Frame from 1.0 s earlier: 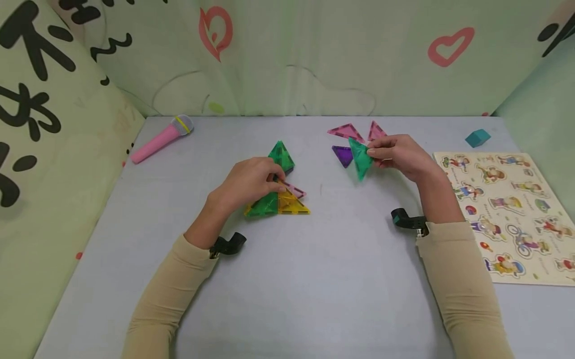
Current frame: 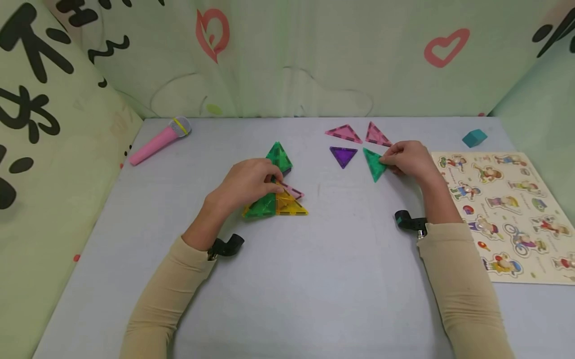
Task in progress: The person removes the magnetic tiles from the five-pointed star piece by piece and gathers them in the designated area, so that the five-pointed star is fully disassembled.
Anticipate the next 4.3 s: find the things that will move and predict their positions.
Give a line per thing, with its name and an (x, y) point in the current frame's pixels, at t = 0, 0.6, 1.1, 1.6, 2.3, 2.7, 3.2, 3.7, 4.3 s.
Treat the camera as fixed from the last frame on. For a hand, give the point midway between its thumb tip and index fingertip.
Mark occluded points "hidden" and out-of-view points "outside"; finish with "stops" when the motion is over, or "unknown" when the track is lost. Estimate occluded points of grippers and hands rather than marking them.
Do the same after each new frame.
yellow triangular magnetic tile: (247, 209) (247, 209) (247, 209) (247, 209) (249, 210) (256, 211) stops
right hand: (388, 160) (376, 155) (333, 186) (310, 209) (310, 205) (313, 197) stops

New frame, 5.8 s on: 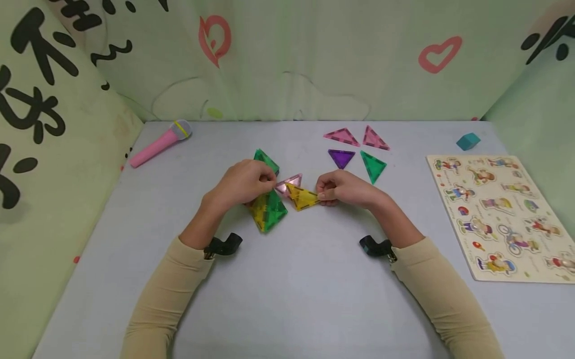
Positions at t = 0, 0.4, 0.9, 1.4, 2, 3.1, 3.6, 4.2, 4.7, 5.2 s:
yellow triangular magnetic tile: (301, 197) (301, 197) (313, 201) (362, 204) (411, 187) stops
pink triangular magnetic tile: (288, 184) (290, 185) (290, 188) (292, 188) (292, 188) (291, 188) (290, 191) (303, 190) (337, 186) (339, 186)
right hand: (326, 197) (325, 197) (337, 201) (385, 205) (429, 196) (352, 187) (306, 181) (318, 179) (351, 176) (356, 176)

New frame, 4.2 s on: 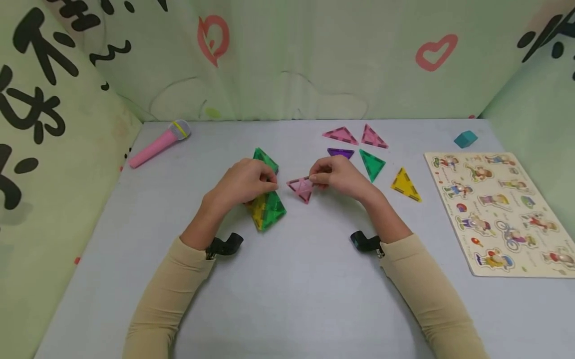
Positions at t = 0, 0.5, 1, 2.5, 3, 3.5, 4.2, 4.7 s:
pink triangular magnetic tile: (302, 188) (336, 184) stops
green triangular magnetic tile: (273, 210) (273, 210) (273, 210) (276, 210) (272, 211) (279, 211) (288, 214) (286, 214)
yellow triangular magnetic tile: (258, 212) (258, 212) (258, 212) (261, 212) (259, 212) (265, 212) (272, 217) (273, 218)
multicolored magnetic tile star cluster: (267, 164) (267, 164) (267, 164) (264, 177) (263, 178) (260, 182) (256, 200) (255, 203)
left hand: (285, 187) (283, 186) (281, 188) (270, 189) (271, 190) (271, 192) (286, 194) (285, 195)
right hand: (317, 178) (350, 175) (355, 174) (292, 209) (288, 205) (289, 201) (291, 199) (296, 210)

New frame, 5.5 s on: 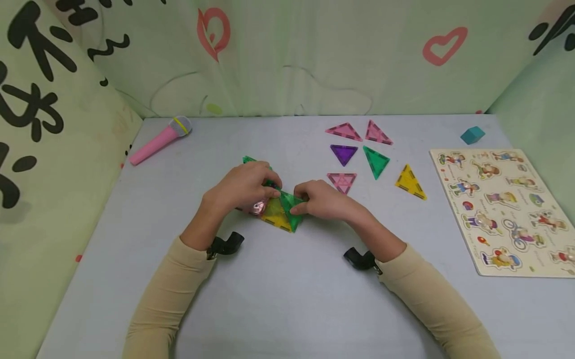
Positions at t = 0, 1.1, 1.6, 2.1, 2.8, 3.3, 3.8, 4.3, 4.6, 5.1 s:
green triangular magnetic tile: (293, 210) (362, 201) (380, 201) (380, 204) (386, 205) stops
right hand: (303, 210) (373, 201) (395, 205) (388, 200) (303, 219) (295, 223) (296, 221) (296, 221) (296, 221) (307, 219)

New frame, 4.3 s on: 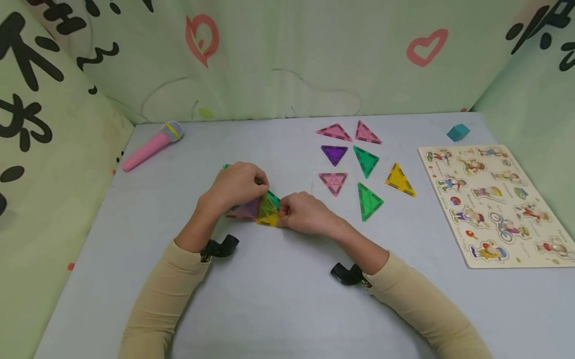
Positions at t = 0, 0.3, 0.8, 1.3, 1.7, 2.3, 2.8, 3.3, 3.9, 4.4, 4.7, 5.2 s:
yellow triangular magnetic tile: (269, 213) (269, 213) (278, 214) (293, 216) (324, 211) (390, 203) (406, 212) stops
teal triangular magnetic tile: (274, 200) (273, 200) (271, 205) (271, 205) (271, 205) (271, 205) (271, 205) (271, 205) (271, 205) (266, 206) (265, 207) (286, 209)
right hand: (288, 222) (289, 222) (300, 220) (316, 218) (347, 212) (408, 204) (422, 213) (421, 213) (321, 200) (284, 201) (282, 203) (305, 205)

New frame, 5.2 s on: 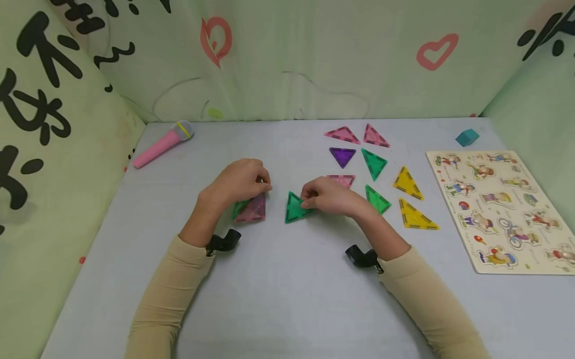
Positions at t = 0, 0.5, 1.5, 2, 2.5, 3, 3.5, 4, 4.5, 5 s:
teal triangular magnetic tile: (296, 208) (335, 215) (340, 220) (332, 225) stops
green triangular magnetic tile: hidden hidden hidden (244, 176) (251, 182) (251, 180) (259, 182) (263, 183) (268, 183) (269, 182)
multicolored magnetic tile star cluster: (251, 206) (252, 206) (251, 204) (249, 200) (254, 200) (256, 201) (264, 204) (267, 207) (270, 211) (269, 213)
left hand: (278, 188) (278, 189) (274, 186) (255, 179) (251, 175) (249, 180) (259, 184) (262, 184) (267, 183) (267, 182)
right hand: (312, 205) (350, 212) (337, 201) (304, 204) (287, 199) (282, 197) (283, 195) (285, 197) (288, 198) (290, 201)

